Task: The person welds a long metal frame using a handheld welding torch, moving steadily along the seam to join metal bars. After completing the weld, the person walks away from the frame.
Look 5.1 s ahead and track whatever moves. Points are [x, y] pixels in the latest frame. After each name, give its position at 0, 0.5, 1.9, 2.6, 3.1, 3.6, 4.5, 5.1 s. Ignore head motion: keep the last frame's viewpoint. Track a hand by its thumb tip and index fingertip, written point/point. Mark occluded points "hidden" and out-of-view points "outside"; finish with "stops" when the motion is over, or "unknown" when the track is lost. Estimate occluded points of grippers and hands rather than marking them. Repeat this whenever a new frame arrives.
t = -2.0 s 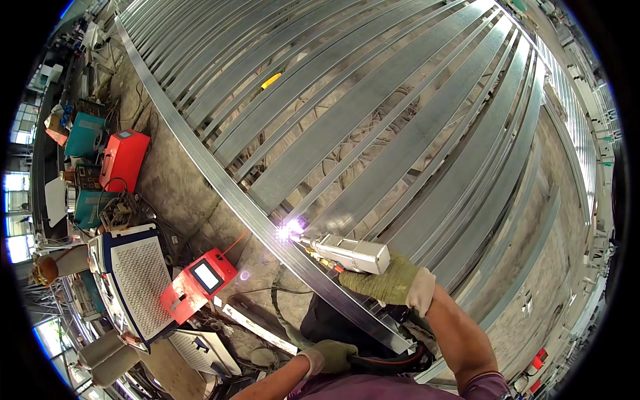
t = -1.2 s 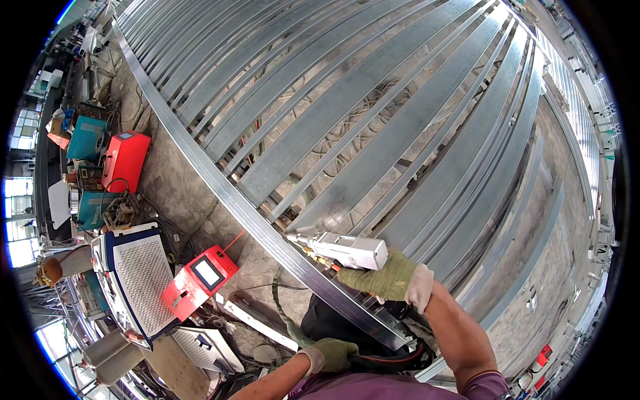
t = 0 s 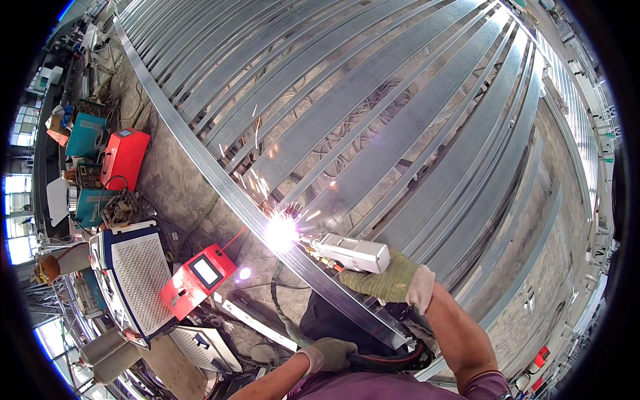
silver handheld welding torch: [350, 254] [351, 256] [356, 260] [358, 260] [359, 261] [360, 263] [363, 265] [364, 267]
right hand: [344, 279]/[343, 258] [345, 281]/[345, 260] [351, 288]/[350, 265] [352, 289]/[351, 266] [352, 290]/[352, 270] [354, 291]/[354, 271] stops

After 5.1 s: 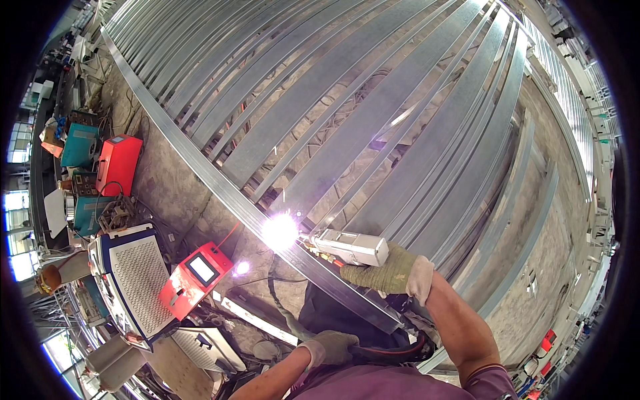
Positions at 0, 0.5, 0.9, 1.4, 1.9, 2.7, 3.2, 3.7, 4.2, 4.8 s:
silver handheld welding torch: [349, 247] [351, 249] [352, 249] [353, 251] [355, 252] [369, 255] [363, 261] [361, 263] [363, 265] [366, 266]
right hand: [344, 274]/[344, 254] [345, 277]/[344, 256] [346, 278]/[346, 258] [348, 280]/[348, 261] [349, 280]/[347, 255] [363, 280]/[358, 254] [360, 289]/[358, 271] [358, 291]/[356, 272] [359, 293]/[358, 276] [362, 295]/[361, 277]

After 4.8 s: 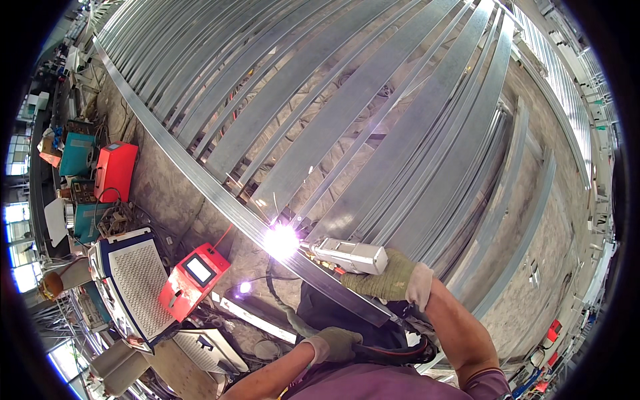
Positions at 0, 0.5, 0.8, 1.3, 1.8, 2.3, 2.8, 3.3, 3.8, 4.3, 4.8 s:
silver handheld welding torch: [349, 256] [350, 258] [354, 256] [365, 249] [360, 253] [358, 253] [358, 255] [360, 257] [362, 260] stops
sleeved torch cable bundle: [350, 349] [351, 349] [352, 349] [357, 353] [359, 355] stops
left hand: [350, 355]/[355, 347] [351, 355]/[356, 347] [354, 354]/[357, 347] [360, 358]/[362, 349] stops
right hand: [345, 285]/[345, 268] [348, 286]/[343, 270] [353, 285]/[351, 266] [359, 275]/[354, 261] [356, 277]/[352, 265] [355, 280]/[352, 261] [354, 282]/[351, 260] [357, 285]/[354, 261] [359, 290]/[357, 265] stops

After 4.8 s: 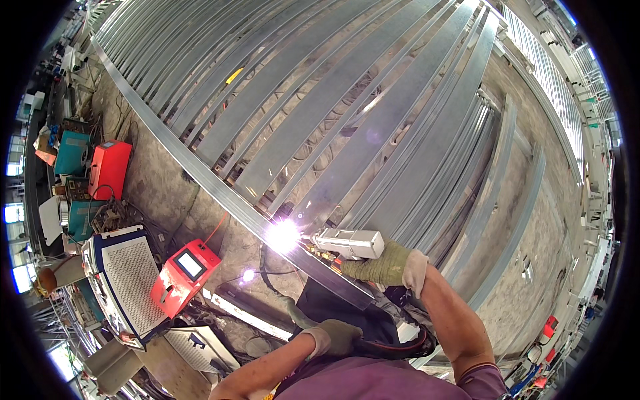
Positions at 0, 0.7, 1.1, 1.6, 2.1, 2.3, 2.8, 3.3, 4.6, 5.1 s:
silver handheld welding torch: [346, 243] [349, 245] [350, 246] [352, 248] [354, 249] [355, 250] [356, 251] [358, 253] [361, 258] [364, 260]
right hand: [342, 271]/[342, 249] [344, 272]/[344, 252] [346, 273]/[345, 252] [348, 276]/[349, 257] [350, 275]/[350, 258] [351, 276]/[350, 259] [353, 277]/[351, 257] [354, 281]/[351, 259] [361, 282]/[359, 268] [359, 284]/[358, 271]

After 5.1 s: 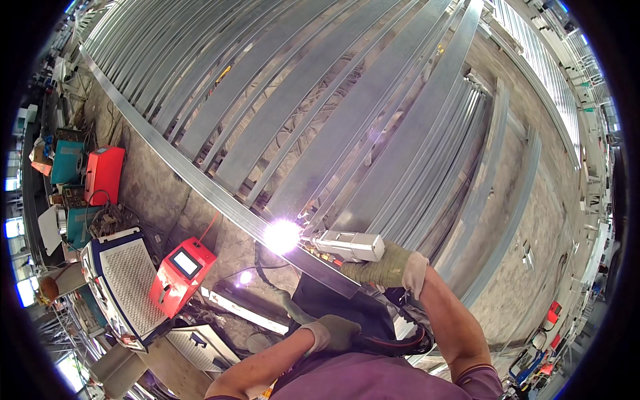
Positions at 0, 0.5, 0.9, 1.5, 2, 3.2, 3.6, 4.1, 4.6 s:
silver handheld welding torch: [347, 246] [364, 245] [374, 232] [377, 244] [365, 239] [358, 244] [359, 246] [361, 248] [365, 251]
sleeved torch cable bundle: [348, 339] [348, 339] [360, 338] [371, 345] stops
left hand: [348, 343]/[351, 337] [351, 343]/[352, 337] [364, 343]/[363, 334] [378, 350]/[377, 339] [375, 347]/[375, 339] [371, 346]/[375, 337] stops
right hand: [342, 271]/[343, 258] [356, 271]/[355, 250] [367, 259]/[366, 248] [375, 270]/[364, 250] [361, 263]/[354, 245] [354, 270]/[349, 252] [356, 273]/[351, 253] [358, 275]/[352, 255] [360, 277]/[355, 256]

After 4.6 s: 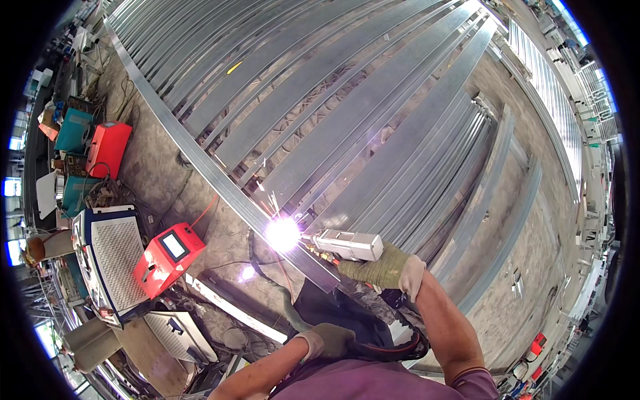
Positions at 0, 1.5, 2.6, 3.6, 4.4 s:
silver handheld welding torch: [347, 245] [356, 248] [355, 252] [359, 255] [363, 257]
sleeved torch cable bundle: [344, 346] [354, 350] [356, 350] stops
left hand: [344, 349]/[348, 343] [360, 354]/[358, 348] [359, 352]/[361, 346] stops
right hand: [339, 268]/[338, 250] [349, 271]/[345, 258] [349, 276]/[349, 259] [354, 281]/[351, 264] [358, 283]/[355, 265]

